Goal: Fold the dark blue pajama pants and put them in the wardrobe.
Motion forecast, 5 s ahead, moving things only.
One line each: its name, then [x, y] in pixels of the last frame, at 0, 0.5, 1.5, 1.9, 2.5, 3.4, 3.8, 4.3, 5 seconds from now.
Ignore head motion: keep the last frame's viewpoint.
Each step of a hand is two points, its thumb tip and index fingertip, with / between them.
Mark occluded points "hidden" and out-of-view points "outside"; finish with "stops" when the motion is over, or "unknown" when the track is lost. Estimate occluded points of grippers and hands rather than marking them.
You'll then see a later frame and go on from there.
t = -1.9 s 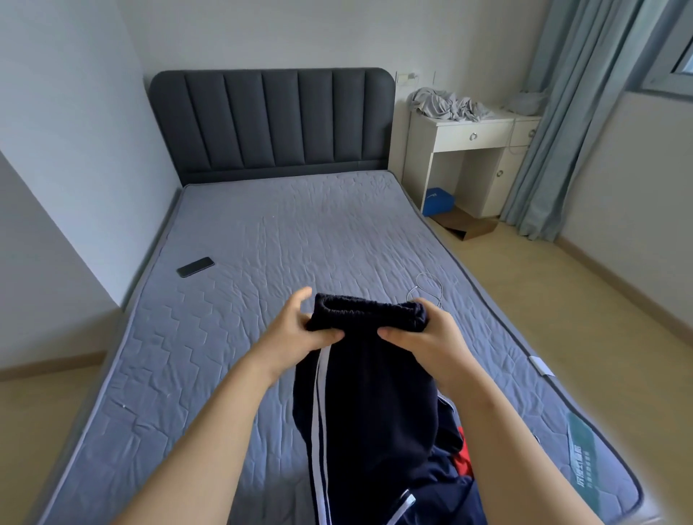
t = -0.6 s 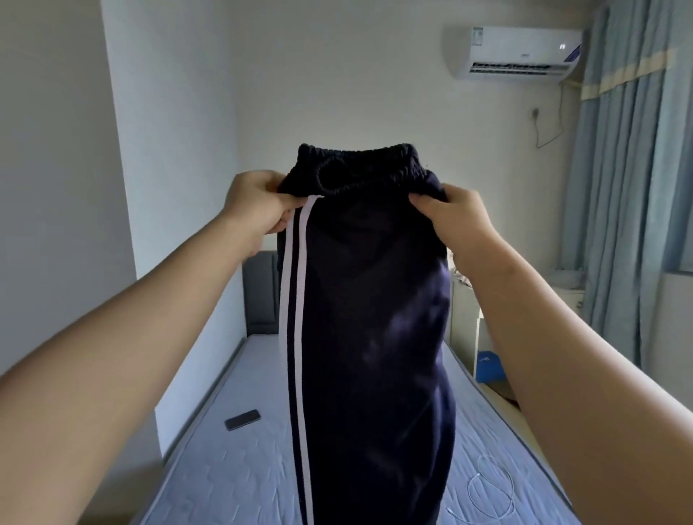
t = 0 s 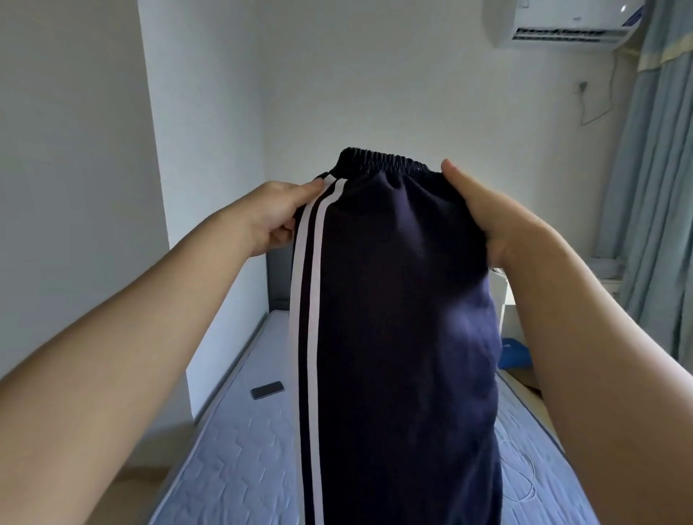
dark navy matte pants with white stripes: [395, 357] [348, 381] [366, 500] outside outside outside outside outside outside
left hand: [330, 176]/[315, 200] [304, 238]/[306, 240] [296, 420]/[306, 426] outside outside/[295, 521] outside outside outside outside
right hand: [433, 162]/[413, 198] [381, 242]/[378, 249] [424, 440]/[418, 434] outside outside/[380, 518] outside outside outside outside

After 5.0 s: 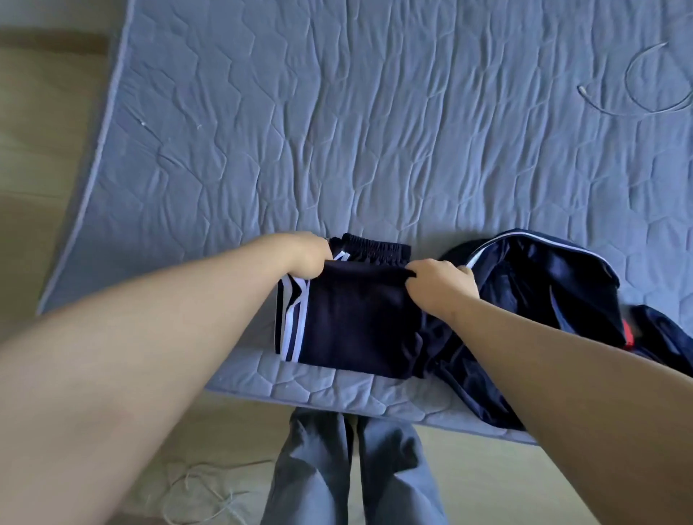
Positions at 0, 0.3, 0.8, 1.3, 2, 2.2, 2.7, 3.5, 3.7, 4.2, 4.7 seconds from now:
dark navy matte pants with white stripes: [352, 314] [360, 291] [361, 292] [361, 295] [343, 315] [344, 316] [325, 322] hidden hidden hidden hidden
left hand: [303, 262]/[309, 273] [302, 232]/[321, 208] [341, 300]/[325, 259] [329, 296]/[307, 257] [309, 304]/[298, 271] [306, 304]/[295, 272] [267, 294]/[256, 265] unknown
right hand: [418, 277]/[407, 283] [413, 258]/[416, 222] [373, 297]/[393, 265] [386, 283]/[425, 274] [370, 311]/[378, 318] [375, 311]/[374, 318] [377, 287]/[379, 292] unknown

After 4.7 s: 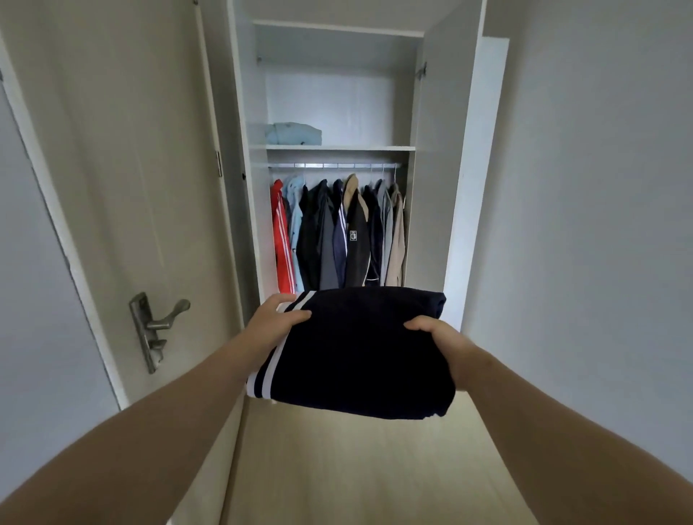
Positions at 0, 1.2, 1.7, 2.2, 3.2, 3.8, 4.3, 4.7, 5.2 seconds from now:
dark navy matte pants with white stripes: [353, 352] [339, 186] [354, 160] [345, 135] [348, 142] [345, 140] [340, 140] stops
left hand: [310, 307]/[302, 295] [320, 166]/[318, 163] [335, 143]/[332, 141] [328, 119]/[327, 116] [332, 136]/[328, 134] [343, 136]/[342, 138] [334, 138]/[335, 141] [334, 136]/[333, 141] [349, 133]/[351, 133]
right hand: [403, 326]/[398, 338] [361, 178]/[356, 180] [371, 151]/[366, 155] [361, 128]/[357, 130] [358, 137]/[364, 139] [345, 138]/[344, 140] [340, 139]/[338, 142] [341, 137]/[340, 140] [355, 133]/[354, 136]

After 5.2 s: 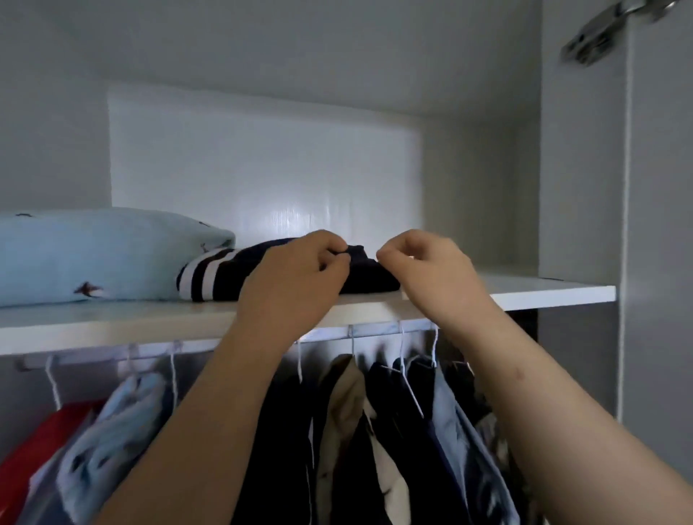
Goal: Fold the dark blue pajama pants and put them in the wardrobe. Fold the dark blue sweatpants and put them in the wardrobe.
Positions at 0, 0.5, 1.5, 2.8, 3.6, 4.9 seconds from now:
left hand: [349, 246]/[358, 242] outside unknown
right hand: [376, 244]/[373, 256] outside unknown

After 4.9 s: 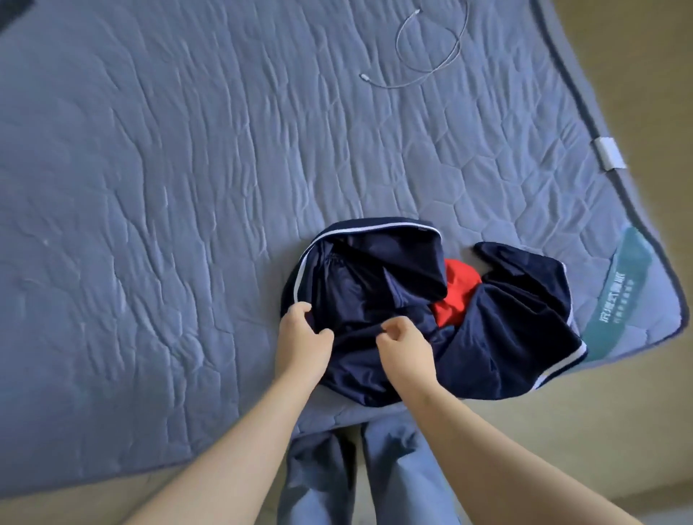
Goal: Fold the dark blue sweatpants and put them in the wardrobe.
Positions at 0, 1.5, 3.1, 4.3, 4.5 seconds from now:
shiny navy sweatpants with white stripes: [417, 314] [383, 297] [383, 297] [365, 277] [349, 267]
red garment: [457, 290] [327, 360] [454, 54] [433, 135] [433, 135]
left hand: [320, 327]/[311, 301] [279, 339]/[268, 304] [315, 174]/[321, 172] [290, 330]/[295, 336] [266, 307]/[271, 311]
right hand: [382, 332]/[378, 319] [321, 341]/[314, 296] [467, 42]/[468, 35] [321, 363]/[326, 359] [314, 324]/[314, 325]

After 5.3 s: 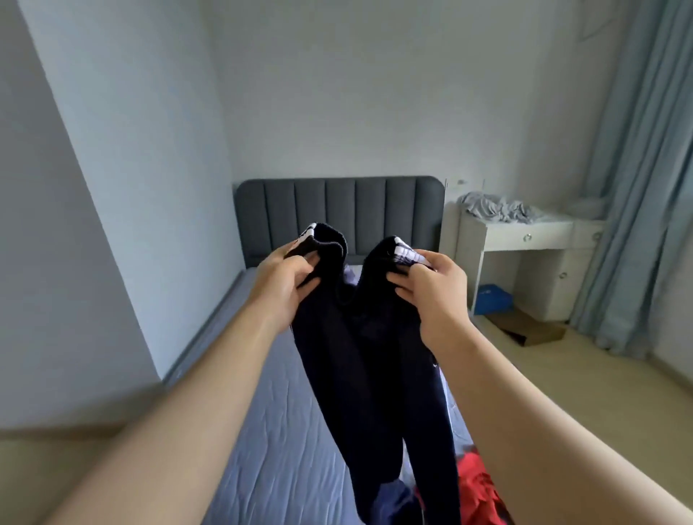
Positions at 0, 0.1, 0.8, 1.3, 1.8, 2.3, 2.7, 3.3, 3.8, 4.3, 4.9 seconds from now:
shiny navy sweatpants with white stripes: [379, 373] [375, 341] [319, 227] [312, 198] [322, 252] [283, 291] [269, 259] [249, 280] [243, 285] [245, 262] [171, 252]
left hand: [306, 267]/[313, 238] [303, 223]/[306, 201] [225, 47]/[234, 51] [200, 36]/[201, 60] [230, 127]/[241, 129] [347, 111]/[293, 56] [238, 89]/[195, 30] [214, 131]/[206, 79] [194, 164]/[202, 159] [206, 141]/[190, 136] [116, 118]/[87, 98]
right hand: [415, 271]/[403, 252] [407, 227]/[407, 211] [444, 60]/[434, 69] [416, 45]/[399, 105] [389, 105]/[385, 113] [344, 40]/[286, 103] [298, 128]/[313, 96] [294, 138]/[287, 124] [312, 143]/[307, 154] [296, 141]/[288, 147] [292, 104]/[287, 125]

